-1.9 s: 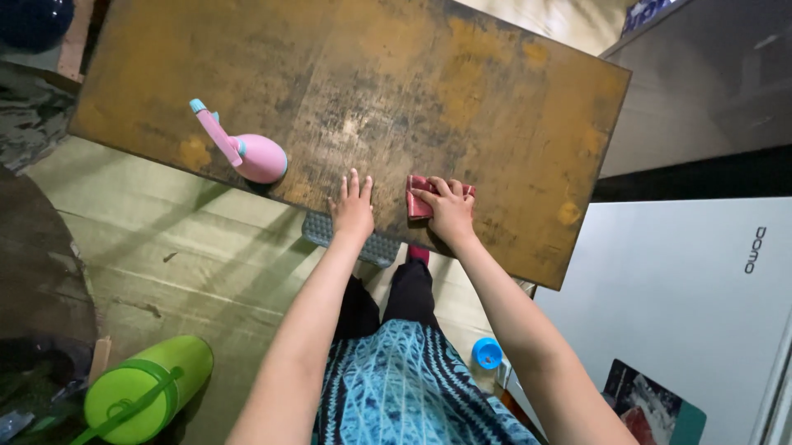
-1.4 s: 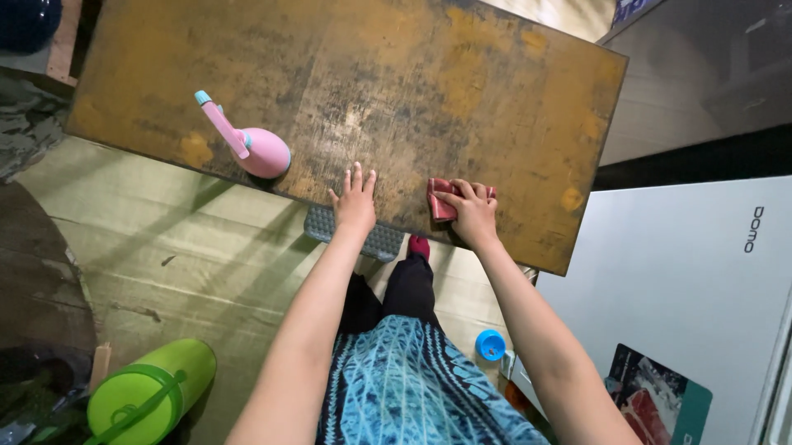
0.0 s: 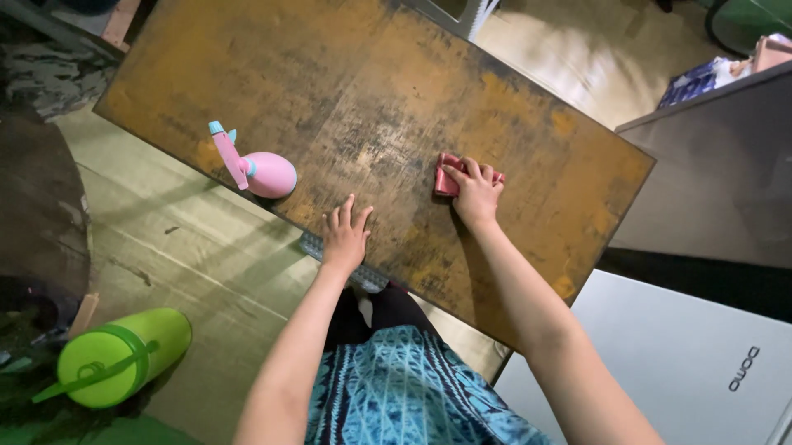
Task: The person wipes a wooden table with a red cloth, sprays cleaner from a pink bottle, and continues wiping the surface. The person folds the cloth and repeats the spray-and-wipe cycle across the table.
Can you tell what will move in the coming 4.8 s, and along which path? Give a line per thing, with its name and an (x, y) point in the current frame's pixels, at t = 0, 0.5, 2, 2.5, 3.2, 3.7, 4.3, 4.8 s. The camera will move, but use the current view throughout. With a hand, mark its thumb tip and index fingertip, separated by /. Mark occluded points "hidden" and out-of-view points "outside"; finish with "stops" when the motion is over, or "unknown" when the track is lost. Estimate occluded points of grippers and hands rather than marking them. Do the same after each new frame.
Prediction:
folded red cloth: (464, 179) (458, 183) (409, 299) (404, 294) (380, 257) (414, 203) (432, 169) (403, 225)
left hand: (368, 231)/(369, 209) (368, 240)/(371, 213) (334, 287)/(338, 251) (332, 284)/(339, 252) (324, 266)/(336, 236) (332, 242)/(342, 208) (335, 235)/(346, 203) (327, 247)/(341, 216)
right hand: (463, 197)/(446, 172) (455, 205)/(442, 176) (407, 317)/(390, 290) (403, 314)/(383, 286) (377, 270)/(359, 250) (415, 223)/(395, 195) (432, 190)/(416, 163) (398, 248)/(385, 216)

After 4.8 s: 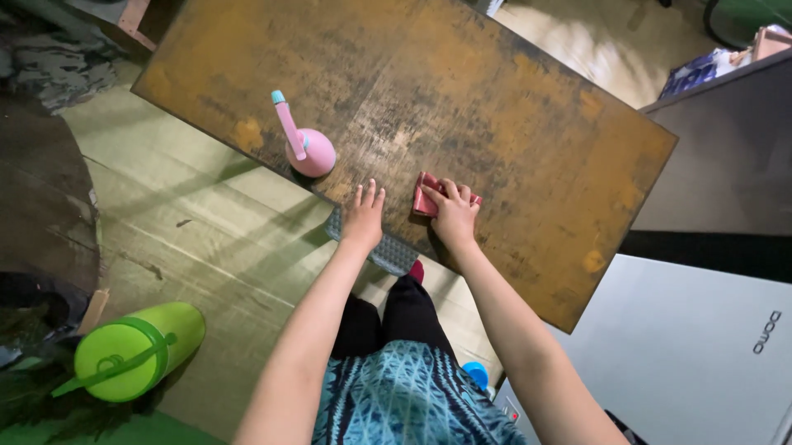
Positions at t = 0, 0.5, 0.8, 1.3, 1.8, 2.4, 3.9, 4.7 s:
folded red cloth: (443, 199) (426, 232) (425, 239) (437, 218) (460, 171) (481, 128) (496, 109) (468, 171)
left hand: (369, 222)/(382, 192) (363, 236)/(377, 206) (363, 237)/(379, 207) (391, 209)/(393, 182) (408, 171)/(407, 143) (427, 141)/(423, 115) (435, 122)/(436, 98) (403, 166)/(407, 141)
right hand: (438, 223)/(426, 191) (420, 254)/(407, 225) (420, 258)/(405, 230) (434, 231)/(416, 207) (456, 192)/(442, 161) (480, 146)/(465, 116) (491, 127)/(479, 99) (463, 192)/(448, 160)

